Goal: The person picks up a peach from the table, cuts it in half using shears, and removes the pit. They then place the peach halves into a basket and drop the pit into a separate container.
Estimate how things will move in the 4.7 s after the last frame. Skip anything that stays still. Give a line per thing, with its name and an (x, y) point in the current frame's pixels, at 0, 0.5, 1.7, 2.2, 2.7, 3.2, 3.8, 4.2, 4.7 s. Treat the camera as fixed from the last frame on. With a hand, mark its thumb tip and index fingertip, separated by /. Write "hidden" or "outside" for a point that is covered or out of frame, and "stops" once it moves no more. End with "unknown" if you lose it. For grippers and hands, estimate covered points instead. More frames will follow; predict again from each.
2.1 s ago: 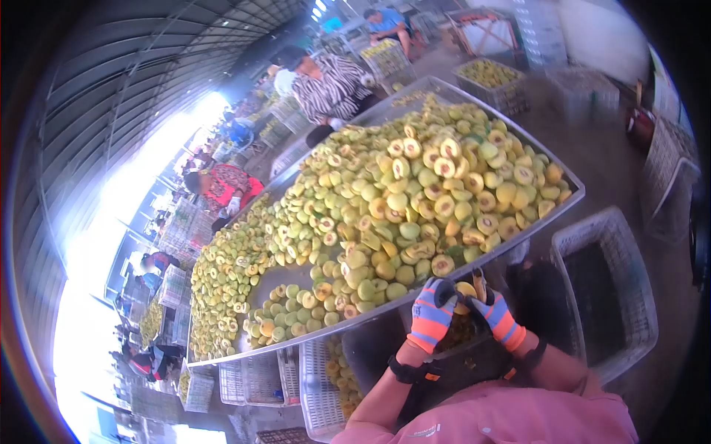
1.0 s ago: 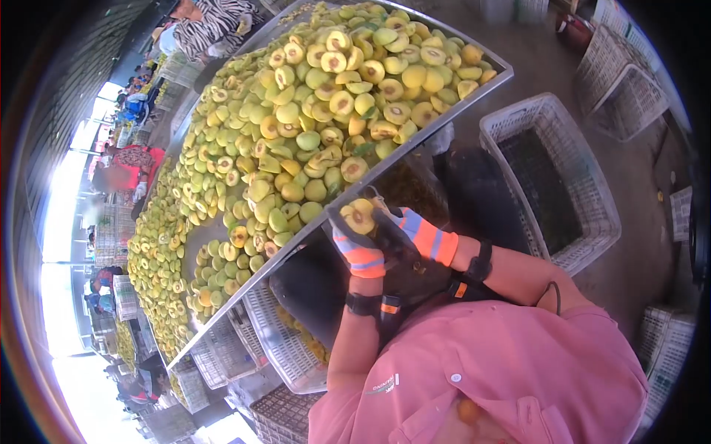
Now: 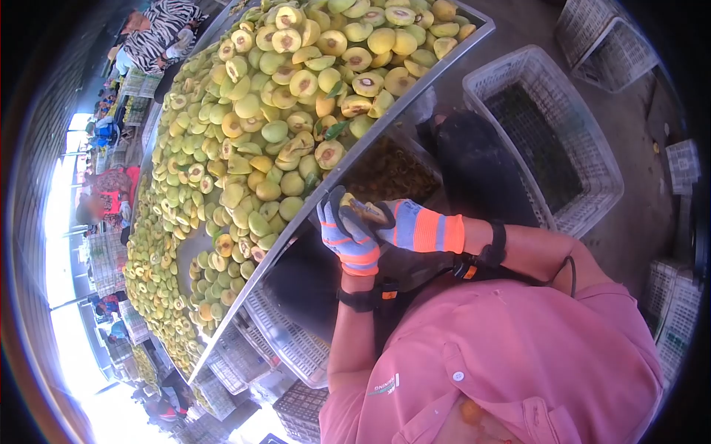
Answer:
yellow peach half: (350, 205) (352, 202) (363, 210) (360, 202) (366, 207) (374, 211) (351, 201) (353, 210) (343, 215)
left hand: (343, 206)/(343, 191) (351, 204)/(345, 188) (352, 204)/(352, 193) (357, 201)/(355, 185) (358, 206)/(360, 193) (357, 204)/(359, 192) (352, 196)/(348, 182) (357, 203)/(351, 190) (325, 206)/(335, 194)
right hand: (372, 233)/(371, 224) (373, 234)/(366, 228) (389, 231)/(383, 220) (381, 230)/(372, 227) (393, 232)/(390, 226) (388, 230)/(388, 224) (370, 227)/(370, 227) (376, 231)/(376, 233) (369, 226)/(368, 216)

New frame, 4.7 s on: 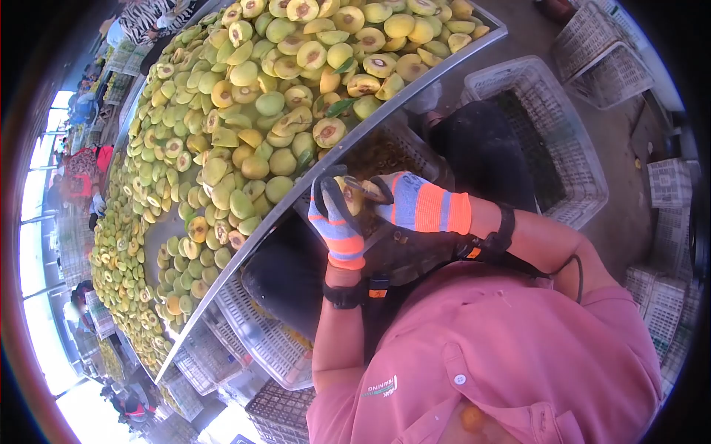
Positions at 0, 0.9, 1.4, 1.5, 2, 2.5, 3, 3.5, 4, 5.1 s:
wooden-handled pitting tool: (370, 190) (375, 199) (374, 194) (376, 192) (380, 162) (379, 162) (371, 185) (371, 191) (372, 190) (377, 166)
yellow peach half: (349, 194) (363, 204) (361, 199) (357, 192) (351, 186) (357, 184) (348, 185) (356, 187) (356, 185) (363, 193)
left hand: (330, 182)/(341, 171) (353, 181)/(358, 182) (343, 171)/(355, 176) (339, 169)/(356, 173) (335, 171)/(340, 162) (350, 185)/(340, 162) (345, 176)/(342, 165) (343, 173)/(344, 165) (341, 177)/(351, 166) (348, 174)/(349, 159)
right hand: (375, 209)/(373, 199) (383, 218)/(387, 213) (384, 216)/(387, 215) (388, 219)/(390, 217) (380, 182)/(371, 176) (375, 186)/(369, 181) (380, 206)/(374, 200) (377, 214)/(384, 218) (379, 206)/(377, 205) (368, 193)/(362, 188)

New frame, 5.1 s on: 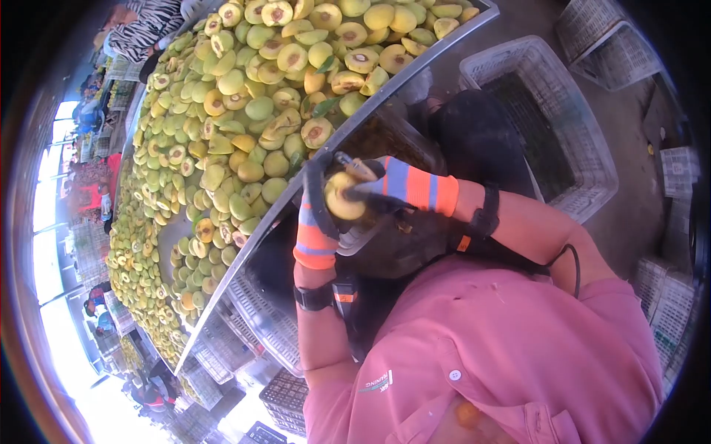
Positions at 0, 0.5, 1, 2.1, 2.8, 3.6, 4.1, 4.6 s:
wooden-handled pitting tool: (357, 168) (363, 177) (358, 189) (364, 195) (376, 208) (402, 253) (363, 210) (355, 190)
yellow peach half: (344, 195) (333, 186) (340, 182) (356, 187) (361, 198) (358, 196) (357, 195) (252, 281)
left hand: (328, 179)/(331, 161) (300, 185)/(319, 166) (329, 182)/(335, 169) (347, 168)/(355, 167) (352, 193)/(357, 181) (371, 251)/(381, 221) (352, 191)/(350, 183) (249, 276)/(233, 266)
right hand: (347, 196)/(345, 189) (364, 200)/(351, 188) (361, 210)/(356, 205) (368, 215)/(375, 225) (386, 233)/(387, 230) (416, 273)/(410, 283) (377, 226)/(375, 237) (354, 207)/(354, 216)

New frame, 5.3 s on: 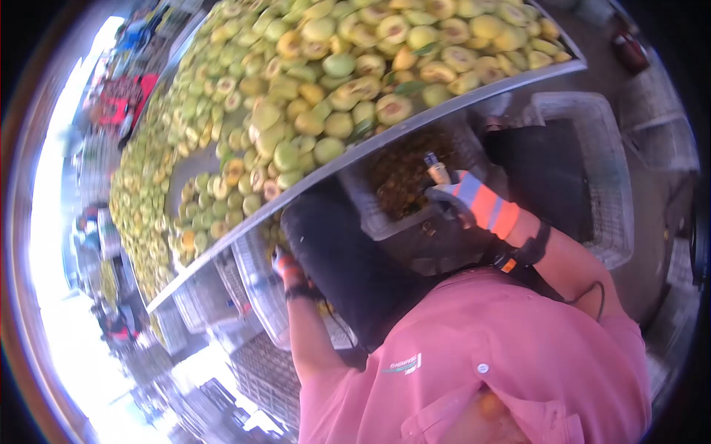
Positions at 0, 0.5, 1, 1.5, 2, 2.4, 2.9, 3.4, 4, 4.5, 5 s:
wooden-handled pitting tool: (438, 172) (431, 182) (393, 87) (418, 58) (397, 83) (393, 89) (398, 78) (416, 63) (341, 207) (389, 186) (402, 161)
white plastic basket of pitted peaches: (278, 283) (278, 283) (283, 280) (291, 279) (282, 288) (278, 291) (273, 297) (279, 288) stops
yellow-green peach half with reddish pit: (393, 109) (393, 109) (393, 109) (393, 109) (393, 109) (393, 109) (393, 109) (408, 90) (323, 225) (339, 203) (385, 162)
left hand: (278, 245)/(279, 243) (294, 209)/(296, 208) (269, 256)/(273, 250) (277, 302)/(280, 296) (252, 306)/(255, 298) (250, 309)/(252, 300) (249, 312)/(250, 304) (304, 265)/(304, 262) (295, 256)/(272, 233) (344, 198)/(324, 182) (390, 164)/(381, 150)
right hand: (429, 192)/(433, 198) (433, 214)/(425, 198) (399, 107)/(406, 92) (418, 87)/(427, 71) (401, 100)/(414, 74) (399, 108)/(397, 81) (394, 105)/(401, 80) (410, 86)/(417, 78) (339, 238)/(330, 224) (386, 211)/(375, 191) (392, 179)/(392, 159)

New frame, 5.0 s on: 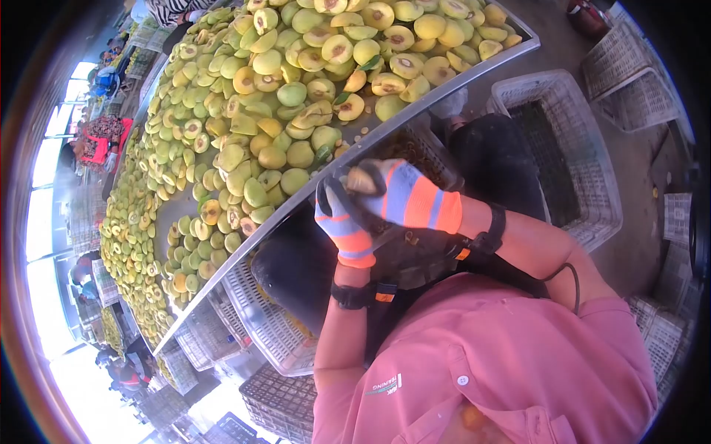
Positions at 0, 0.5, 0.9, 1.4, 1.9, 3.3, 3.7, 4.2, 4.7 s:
wooden-handled pitting tool: (359, 181) (367, 192) (372, 197) (379, 208) (377, 210) (377, 221) (372, 228) (363, 203) (376, 187)
yellow-green peach half with reddish pit: (345, 184) (339, 192) (350, 189) (362, 203) (363, 200) hidden hidden hidden hidden
pale yellow-green peach half: (239, 179) (239, 179) (239, 179) (239, 179) (239, 179) (239, 179) (235, 180) (277, 202) (353, 187)
left hand: (349, 185)/(339, 174) (328, 182)/(331, 171) (344, 183)/(347, 172) (363, 195)/(361, 183) (345, 185)/(358, 183) (244, 285)/(240, 287) (241, 177)/(225, 179) (280, 197)/(271, 180) (347, 179)/(344, 167)
right hand: (352, 201)/(350, 181) (363, 221)/(369, 227) (363, 216)/(367, 215) (383, 229)/(387, 225) (381, 230)/(388, 227) (375, 240)/(388, 247) (368, 247)/(374, 250) (364, 224)/(356, 222) (378, 205)/(375, 200)

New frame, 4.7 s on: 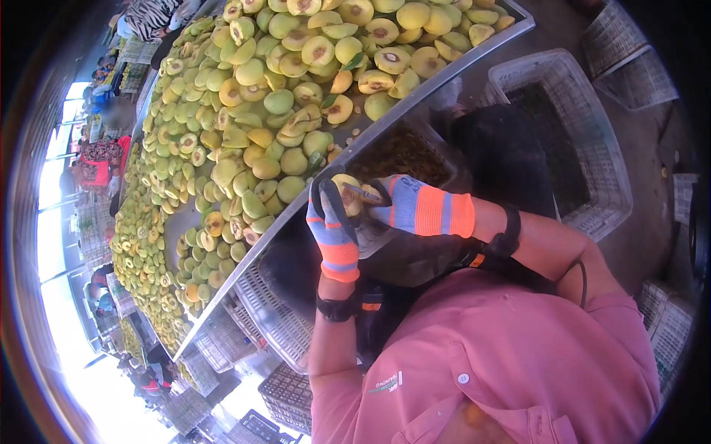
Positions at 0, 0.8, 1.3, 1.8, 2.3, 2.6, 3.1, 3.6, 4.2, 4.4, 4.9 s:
wooden-handled pitting tool: (368, 194) (370, 203) (379, 235) (373, 222) (368, 214) (362, 183) (362, 191) (365, 184) (364, 177) (368, 182) (369, 196)
pale yellow-green peach half: (347, 194) (350, 189) (355, 217) hidden hidden hidden hidden hidden hidden hidden hidden
green peach half: (252, 204) (252, 204) (252, 204) (252, 204) (239, 194) (261, 214) (336, 196) (333, 194) (345, 205) (337, 202) (344, 199)
left hand: (338, 188)/(335, 176) (339, 184)/(343, 175) (354, 203)/(354, 189) (238, 282)/(222, 281) (251, 199)/(241, 185) (265, 211)/(258, 190) (341, 191)/(331, 172) (329, 195)/(316, 177) (341, 201)/(332, 175) (328, 192)/(324, 179) (327, 186)/(331, 176)
right hand: (371, 214)/(369, 207) (366, 224)/(370, 224) (391, 257)/(387, 271) (373, 243)/(382, 238) (367, 229)/(365, 224) (354, 199)/(362, 203) (360, 211)/(359, 202) (357, 206)/(358, 202) (358, 202)/(353, 183) (368, 202)/(365, 190) (369, 215)/(365, 209)

